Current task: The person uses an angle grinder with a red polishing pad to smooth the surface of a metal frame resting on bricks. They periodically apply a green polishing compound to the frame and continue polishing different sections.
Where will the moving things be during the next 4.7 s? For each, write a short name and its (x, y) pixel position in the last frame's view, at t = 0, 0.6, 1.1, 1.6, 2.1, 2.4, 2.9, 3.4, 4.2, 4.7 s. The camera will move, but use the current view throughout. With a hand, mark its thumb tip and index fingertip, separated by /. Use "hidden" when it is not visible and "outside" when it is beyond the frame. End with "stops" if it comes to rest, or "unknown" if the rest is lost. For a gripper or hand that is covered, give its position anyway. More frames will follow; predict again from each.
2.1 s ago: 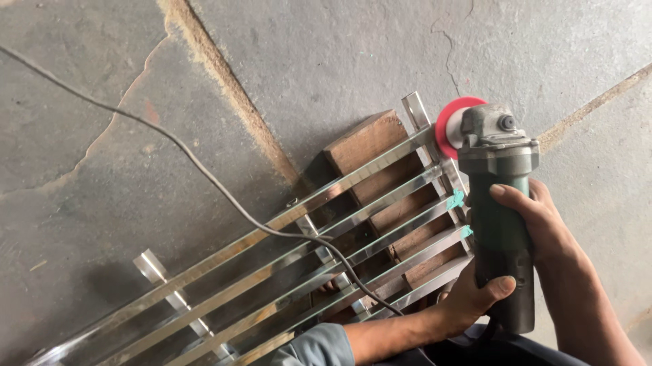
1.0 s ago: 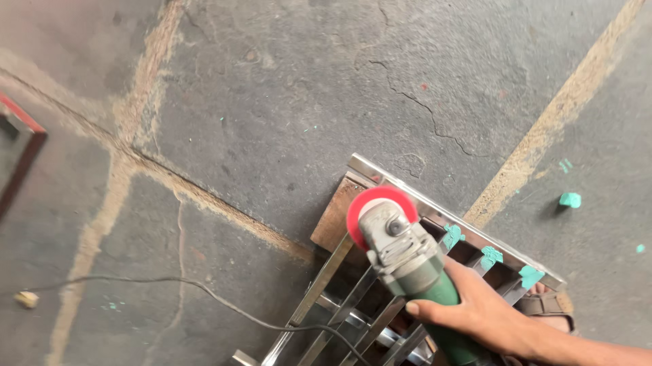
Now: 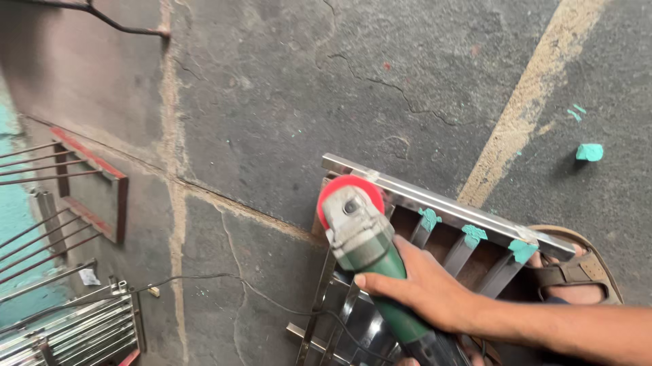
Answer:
green angle grinder with red polishing pad: (383, 272) (367, 255) (373, 275) (362, 254) (363, 264) (360, 253) (392, 295) (395, 282) (398, 278) (389, 261)
left hand: (425, 338)/(464, 318) (408, 339)/(454, 320) (403, 342)/(453, 323) (384, 342)/(441, 323) (375, 342)/(437, 317) (364, 330)/(426, 326) outside/(467, 357) outside/(469, 360) outside (399, 353)/(458, 342)
right hand: (363, 282)/(369, 254) (351, 269)/(360, 251) (346, 276)/(357, 251) (344, 262)/(356, 247) (344, 272)/(361, 248) (343, 260)/(358, 242) (377, 307)/(374, 261) (385, 287)/(383, 263) (382, 284)/(393, 266) (375, 271)/(386, 255)

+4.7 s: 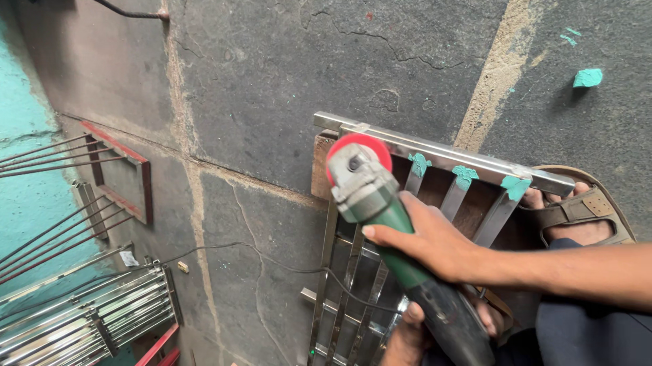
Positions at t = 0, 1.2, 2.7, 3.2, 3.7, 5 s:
green angle grinder with red polishing pad: (389, 224) (377, 198) (404, 230) (351, 222) (321, 257) (358, 256)
green polishing compound block: (588, 78) (588, 78) (588, 78) (588, 78) hidden (317, 174)
left hand: (404, 312)/(468, 299) (378, 287)/(450, 293) (394, 286)/(483, 295) (380, 284)/(405, 247) (355, 274)/(333, 274) (385, 272)/(354, 283)
right hand: (371, 233)/(387, 218) (358, 202)/(375, 190) (383, 236)/(401, 225) (447, 211)/(441, 182) (558, 81)/(569, 47) (400, 145)/(386, 134)

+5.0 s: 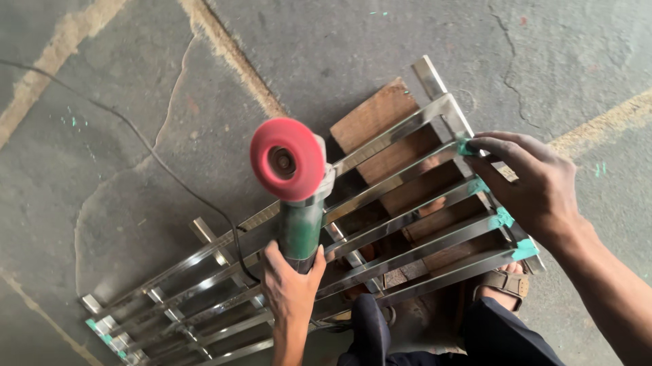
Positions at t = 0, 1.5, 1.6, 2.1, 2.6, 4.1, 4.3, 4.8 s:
green polishing compound block: (468, 147) (447, 89) (424, 114) (468, 93) (475, 85) (491, 128) (458, 157) (463, 141)
right hand: (472, 164)/(476, 144) (455, 97)/(463, 90) (437, 116)/(443, 107) (471, 102)/(477, 96) (485, 94)/(496, 87) (496, 136)/(509, 137) (461, 165)/(468, 159) (473, 149)/(480, 144)

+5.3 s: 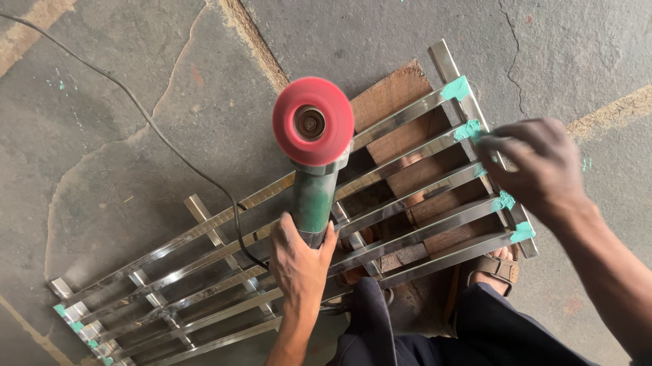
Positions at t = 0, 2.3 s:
green angle grinder with red polishing pad: (314, 188) (300, 170)
green polishing compound block: (479, 139) (542, 215)
left hand: (332, 224)/(288, 211) (306, 210)/(272, 199)
right hand: (480, 148)/(485, 141) (529, 204)/(526, 204)

